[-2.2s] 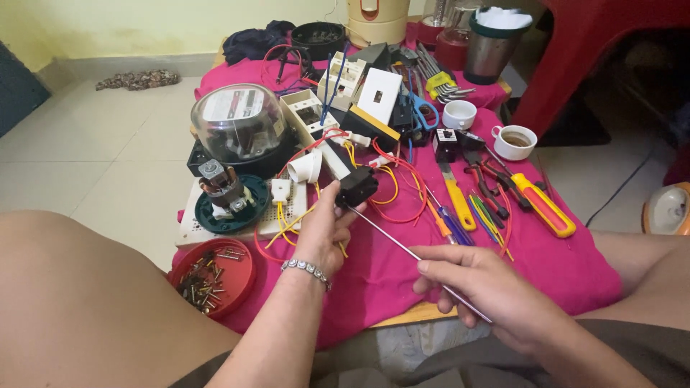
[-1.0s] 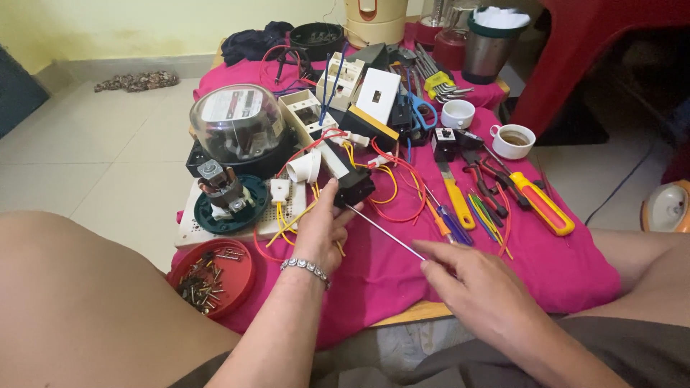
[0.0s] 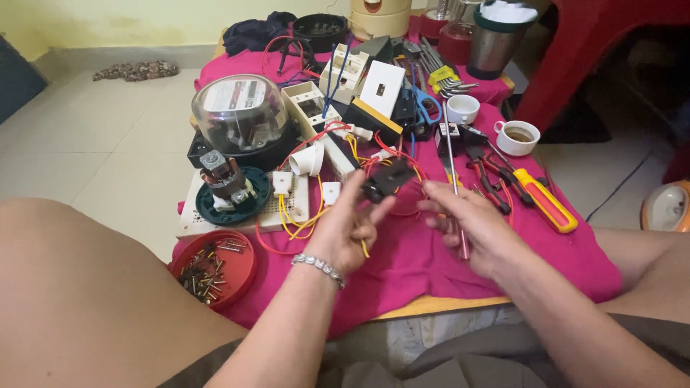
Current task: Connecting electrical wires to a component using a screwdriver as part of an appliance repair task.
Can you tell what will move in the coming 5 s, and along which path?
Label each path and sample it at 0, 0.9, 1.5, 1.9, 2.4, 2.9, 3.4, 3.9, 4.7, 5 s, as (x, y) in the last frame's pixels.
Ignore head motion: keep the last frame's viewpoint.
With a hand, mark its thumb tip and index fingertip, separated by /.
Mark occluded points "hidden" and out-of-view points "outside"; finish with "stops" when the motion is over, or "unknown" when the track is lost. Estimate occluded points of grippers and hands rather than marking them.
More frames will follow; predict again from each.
black switch block with attached yellow lead: (388, 180) (448, 174) (450, 173) (452, 174) (454, 172) (458, 171) (457, 171) (451, 175) (436, 179) (428, 182)
long red-handled screwdriver: (455, 189) (481, 191) (480, 192) (481, 194) (481, 193) (481, 196) (480, 196) (479, 195) (471, 197) (466, 196)
short yellow wire: (364, 248) (385, 202) (393, 196) (396, 192) (397, 188) (394, 187) (397, 184) (393, 185) (370, 189) (361, 193)
left hand: (354, 170)/(369, 188) (380, 215)/(387, 202) (388, 214)/(395, 194) (388, 202)/(388, 193) (389, 197)/(384, 189) (388, 196)/(382, 190) (391, 191)/(385, 187) (386, 192)/(381, 186) (385, 186)/(382, 181) (390, 188)/(389, 183)
right hand: (429, 186)/(429, 188) (474, 177)/(464, 185) (479, 173)/(461, 185) (480, 173)/(464, 187) (480, 171)/(466, 190) (484, 175)/(465, 195) (484, 176)/(463, 193) (480, 175)/(460, 192) (463, 178)/(456, 192) (455, 180)/(446, 190)

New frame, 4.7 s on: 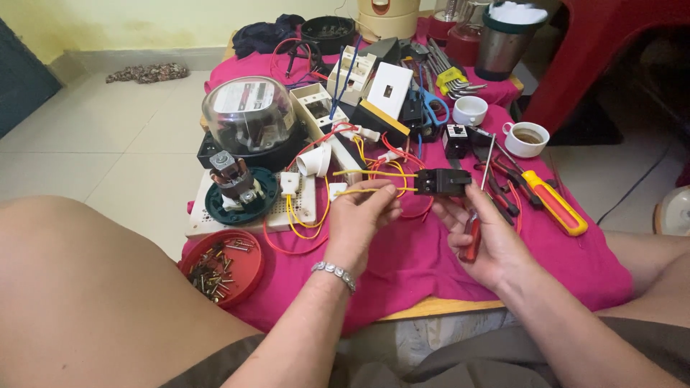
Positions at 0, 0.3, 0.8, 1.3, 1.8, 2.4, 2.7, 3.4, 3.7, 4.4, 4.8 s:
black switch block with attached yellow lead: (443, 182) (436, 184) (425, 188) (421, 189) (421, 189) (420, 192) (420, 194) stops
long red-handled screwdriver: (479, 200) (474, 199) (465, 198) (460, 202) (457, 202) (457, 204) (456, 205) stops
short yellow wire: (377, 191) (368, 195) (356, 193) (352, 192) stops
left hand: (392, 188)/(389, 184) (397, 191)/(396, 186) (391, 188)/(396, 198) (389, 191)/(393, 197) (383, 182)/(394, 193) (383, 187)/(392, 195) stops
right hand: (471, 181)/(464, 196) (463, 183)/(453, 193) (452, 188)/(445, 193) (446, 190)/(439, 195) (446, 192)/(435, 194) (445, 194)/(436, 197) (443, 196)/(434, 198) stops

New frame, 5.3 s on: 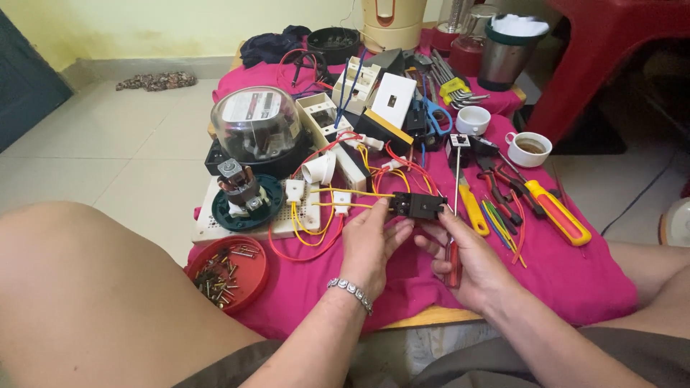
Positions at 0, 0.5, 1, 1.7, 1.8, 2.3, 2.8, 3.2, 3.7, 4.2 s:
black switch block with attached yellow lead: (418, 206) (418, 206) (418, 206) (419, 206) (418, 206) (418, 203) (419, 202) (418, 202) (412, 200) (380, 195)
long red-handled screwdriver: (455, 218) (455, 217) (455, 218) (455, 218) (456, 218) (454, 216) (455, 215) (455, 215) (454, 213) (440, 213)
short yellow wire: (353, 205) (352, 204) (352, 204) (352, 204) (352, 204) (351, 205) (351, 205) (352, 206) (346, 208) (322, 208)
left hand: (384, 200)/(393, 208) (383, 200)/(391, 209) (383, 199)/(393, 209) (387, 201)/(393, 209) (387, 201)/(394, 207) (385, 200)/(390, 204) (388, 201)/(387, 198) (387, 202)/(390, 202) (381, 200)/(385, 203) (353, 200)/(354, 197)
right hand: (440, 208)/(432, 210) (441, 208)/(434, 210) (441, 209)/(432, 211) (441, 207)/(436, 212) (441, 207)/(436, 211) (441, 205)/(433, 209) (443, 204)/(434, 210) (442, 203)/(436, 211) (443, 201)/(432, 210) (439, 249)/(434, 224)

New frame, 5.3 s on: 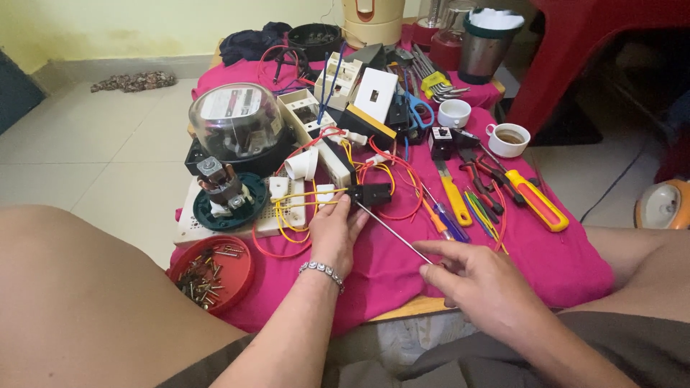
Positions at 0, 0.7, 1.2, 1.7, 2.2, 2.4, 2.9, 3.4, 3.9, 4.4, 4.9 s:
long red-handled screwdriver: (425, 259) (425, 260) (426, 261) (423, 263) (424, 260) (424, 261) (431, 266) stops
left hand: (343, 199)/(346, 193) (349, 199)/(357, 200) (346, 198)/(358, 199) (348, 199)/(358, 198) (350, 197)/(353, 187) (352, 198)/(356, 187) (352, 198)/(357, 189) stops
right hand: (427, 273)/(416, 254) (431, 265)/(418, 253) (432, 267)/(420, 255) (429, 269)/(418, 256) (433, 270)/(419, 256) (434, 268)/(420, 256) (433, 272)/(427, 268) (432, 276)/(427, 268) (434, 273)/(423, 271) (446, 265)/(423, 270) (432, 281)/(423, 266)

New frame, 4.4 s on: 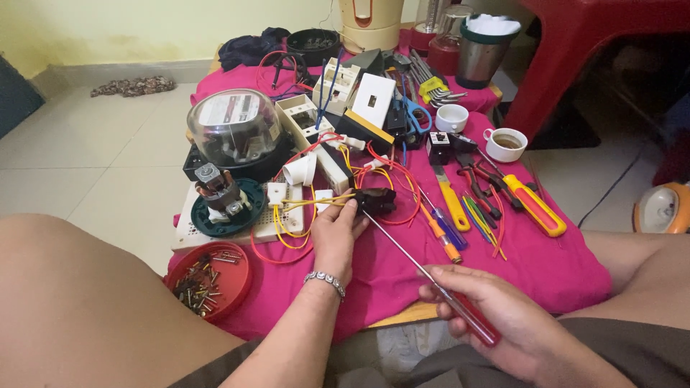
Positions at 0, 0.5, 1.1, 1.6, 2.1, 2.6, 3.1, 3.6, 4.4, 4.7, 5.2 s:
long red-handled screwdriver: (429, 277) (427, 276) (428, 275) (419, 277) (413, 271) (420, 277) (419, 272) (425, 282) (426, 279) (422, 271) (423, 272)
right hand: (442, 272)/(420, 276) (428, 287)/(420, 273) (440, 266)/(418, 269) (431, 273)/(411, 267) (422, 276)/(413, 273) (427, 283)/(411, 276) (430, 278)/(416, 272) (422, 292)/(416, 280) (424, 288)/(415, 271) (426, 285)/(418, 271) (440, 264)/(422, 274)

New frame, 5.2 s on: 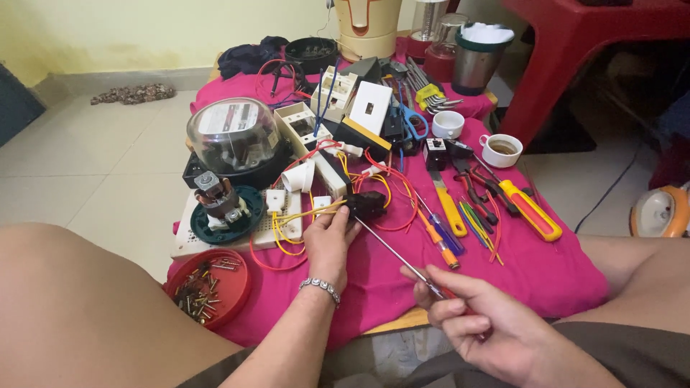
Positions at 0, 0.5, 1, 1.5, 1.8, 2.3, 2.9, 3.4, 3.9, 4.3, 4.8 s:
black switch block with attached yellow lead: (365, 205) (362, 201) (357, 197) (357, 196) (354, 195) (353, 190) stops
long red-handled screwdriver: (422, 278) (414, 274) (410, 274) (412, 276) (412, 277) (403, 275) (403, 269) (410, 274) (402, 269) (407, 274) (409, 276)
short yellow wire: (312, 213) (309, 212) (305, 211) (304, 210) (299, 218) stops
left hand: (342, 210)/(345, 201) (339, 208)/(344, 202) (335, 204)/(337, 192) (344, 203)/(337, 184) (334, 194)/(332, 185) (332, 191)/(330, 181) (332, 186)/(328, 172) (333, 189)/(330, 174) stops
right hand: (438, 270)/(420, 280) (421, 285)/(406, 273) (413, 283)/(399, 268) (414, 287)/(402, 269) (410, 294)/(403, 267) (406, 288)/(392, 268) (414, 278)/(392, 260) (429, 264)/(396, 261) (406, 279)/(390, 262) (419, 271)/(390, 260) (423, 268)/(386, 267)

